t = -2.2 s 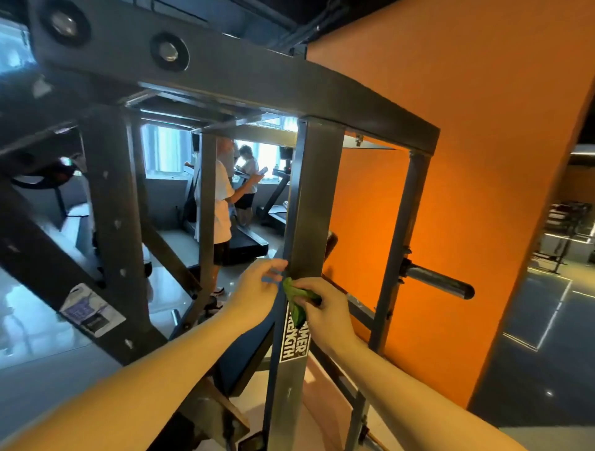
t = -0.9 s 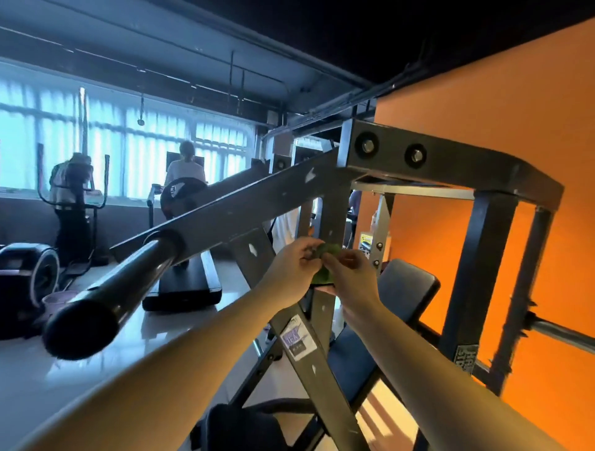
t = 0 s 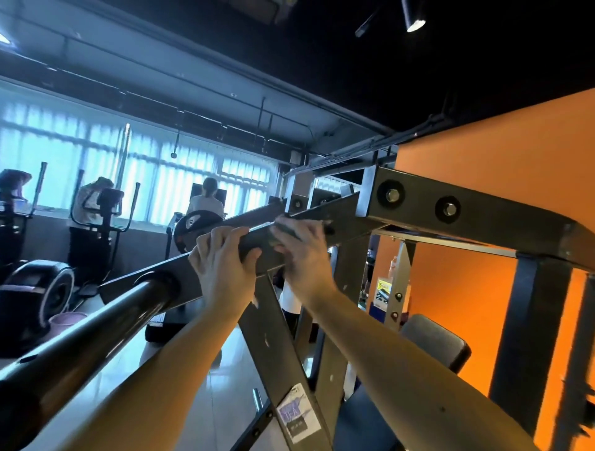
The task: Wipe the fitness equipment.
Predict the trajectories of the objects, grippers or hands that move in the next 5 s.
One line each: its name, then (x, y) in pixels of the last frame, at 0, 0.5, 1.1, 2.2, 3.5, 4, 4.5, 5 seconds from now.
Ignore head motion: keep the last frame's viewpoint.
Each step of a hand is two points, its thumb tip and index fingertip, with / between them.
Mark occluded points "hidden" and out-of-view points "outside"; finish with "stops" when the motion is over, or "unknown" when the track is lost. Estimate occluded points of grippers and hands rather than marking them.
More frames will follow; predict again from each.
green cleaning cloth: (311, 228) (351, 225) (319, 233) (324, 241) (231, 276) (253, 309) (201, 251) (247, 262)
left hand: (255, 248)/(246, 231) (254, 249)/(246, 232) (237, 266)/(221, 244) (225, 276)/(211, 249) (211, 291)/(208, 278) (250, 304)/(237, 296) (199, 258)/(194, 259) (225, 272)/(231, 263)
right hand: (292, 253)/(278, 229) (343, 241)/(341, 219) (307, 263)/(304, 226) (322, 247)/(323, 221) (225, 277)/(222, 268) (252, 316)/(248, 293) (291, 263)/(290, 240) (275, 269)/(273, 245)

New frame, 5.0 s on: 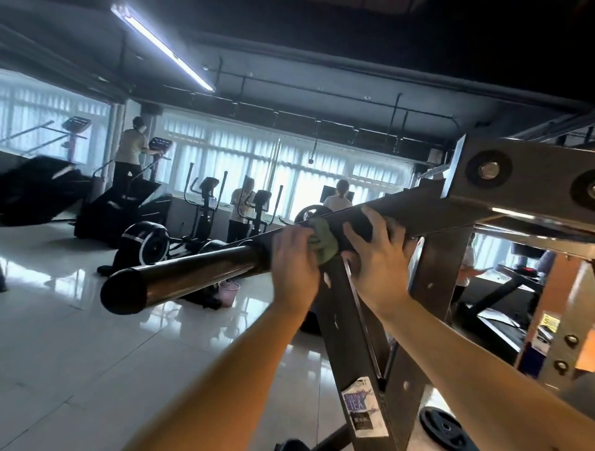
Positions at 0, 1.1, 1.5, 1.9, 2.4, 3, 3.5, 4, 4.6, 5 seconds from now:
green cleaning cloth: (323, 241) (445, 258) (427, 314) (443, 291) (455, 259) (439, 302) (408, 396) (403, 391) (359, 382) (324, 252)
left hand: (301, 246)/(307, 240) (436, 267)/(436, 248) (410, 326)/(416, 309) (424, 295)/(427, 281) (441, 260)/(438, 248) (427, 307)/(422, 292) (398, 400)/(398, 384) (389, 397)/(393, 381) (354, 374)/(359, 360) (312, 286)/(312, 290)
right hand: (351, 253)/(351, 228) (443, 308)/(435, 298) (439, 335)/(441, 299) (439, 349)/(437, 316) (440, 362)/(434, 328) (446, 375)/(436, 347) (434, 402)/(424, 353) (420, 391)/(429, 355) (361, 360)/(361, 352) (330, 259)/(324, 253)

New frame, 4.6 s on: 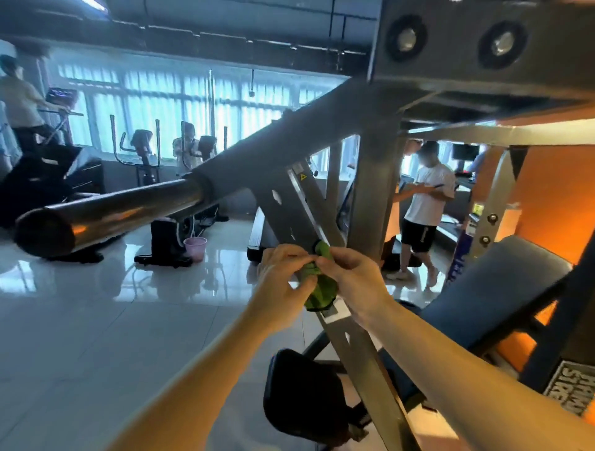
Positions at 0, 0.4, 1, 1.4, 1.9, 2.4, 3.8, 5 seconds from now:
green cleaning cloth: (320, 279) (270, 172) (269, 192) (277, 182) (289, 227) (296, 239) (319, 348) (345, 333)
left hand: (314, 273)/(317, 262) (265, 209)/(266, 212) (263, 214)/(266, 214) (264, 214)/(265, 215) (269, 222)/(271, 223) (274, 230)/(275, 231) (305, 328)/(314, 331) (325, 321)/(320, 316)
right hand: (319, 261)/(318, 255) (277, 179)/(270, 174) (273, 191)/(269, 189) (276, 182)/(274, 178) (282, 226)/(282, 223) (288, 238)/(288, 234) (319, 330)/(319, 320) (346, 331)/(354, 326)

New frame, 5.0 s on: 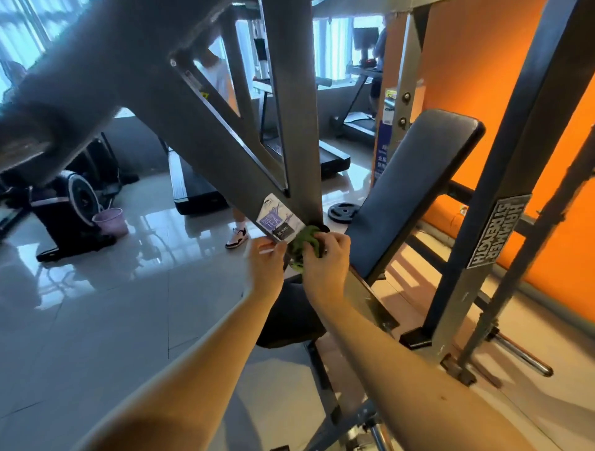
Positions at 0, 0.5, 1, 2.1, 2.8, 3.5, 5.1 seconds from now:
green cleaning cloth: (306, 245) (312, 243) (310, 239) (309, 244) (351, 288) (369, 315) (356, 333)
left hand: (283, 241)/(276, 238) (289, 249)/(281, 245) (298, 261)/(292, 261) (301, 263)/(297, 266) (330, 287)/(321, 288) (332, 292)/(323, 288) (337, 290)/(325, 279)
right hand: (306, 242)/(312, 235) (315, 249)/(314, 241) (317, 248)/(310, 239) (310, 251)/(310, 238) (352, 288)/(352, 280) (374, 311)/(375, 310) (373, 323)/(380, 319)

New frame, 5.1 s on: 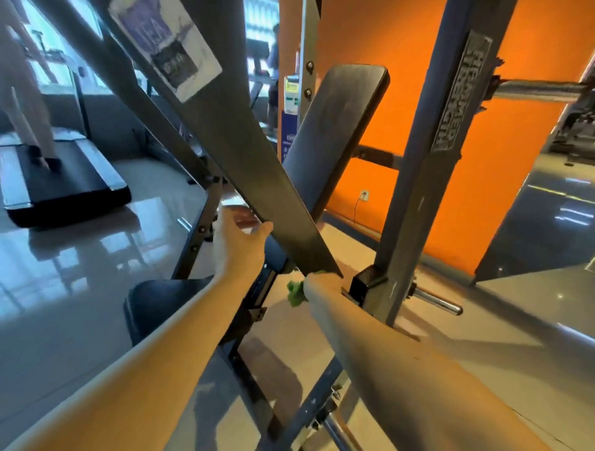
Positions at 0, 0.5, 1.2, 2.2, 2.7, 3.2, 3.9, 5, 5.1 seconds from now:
green cleaning cloth: (297, 293) (337, 247) (515, 98) (545, 31) (447, 157) (438, 177) (429, 194) (423, 214) (415, 228)
left hand: (271, 221)/(252, 208) (333, 238)/(333, 244) (490, 35)/(492, 50) (466, 35)/(444, 35) (435, 144)/(418, 130) (418, 173)/(409, 160) (410, 185)/(399, 177) (401, 217)/(390, 211) (397, 231)/(389, 227)
right hand: (318, 273)/(323, 269) (346, 255)/(342, 223) (518, 106)/(515, 122) (552, 42)/(559, 13) (444, 164)/(447, 156) (433, 177)/(437, 174) (424, 203)/(432, 195) (419, 219)/(424, 213) (415, 238)/(418, 231)

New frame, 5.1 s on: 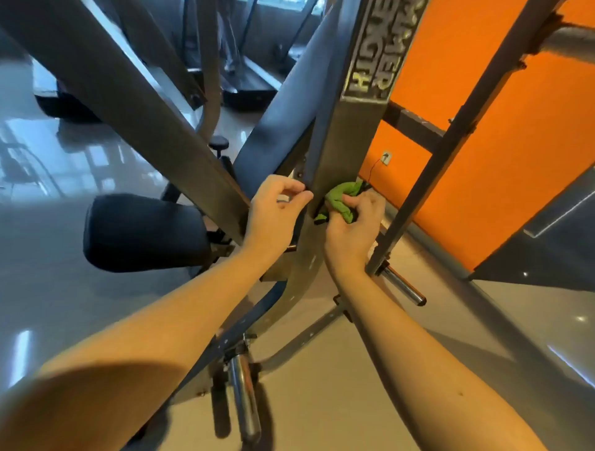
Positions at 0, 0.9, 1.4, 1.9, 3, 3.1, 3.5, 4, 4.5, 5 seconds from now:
green cleaning cloth: (340, 200) (315, 269) (321, 257) (325, 227) (321, 228) (319, 229) (293, 292) stops
left hand: (307, 197)/(302, 190) (301, 245)/(296, 227) (302, 244)/(298, 227) (298, 244)/(298, 227) (285, 260)/(285, 239) (279, 265)/(273, 251) (271, 290)/(253, 284) (264, 311)/(266, 302) stops
right hand: (337, 211)/(341, 204) (308, 280)/(307, 267) (317, 272)/(314, 262) (321, 245)/(320, 221) (318, 240)/(323, 221) (311, 232)/(316, 221) (294, 306)/(290, 297) (293, 307)/(291, 300) (296, 307)/(293, 299) (297, 302)/(294, 296)

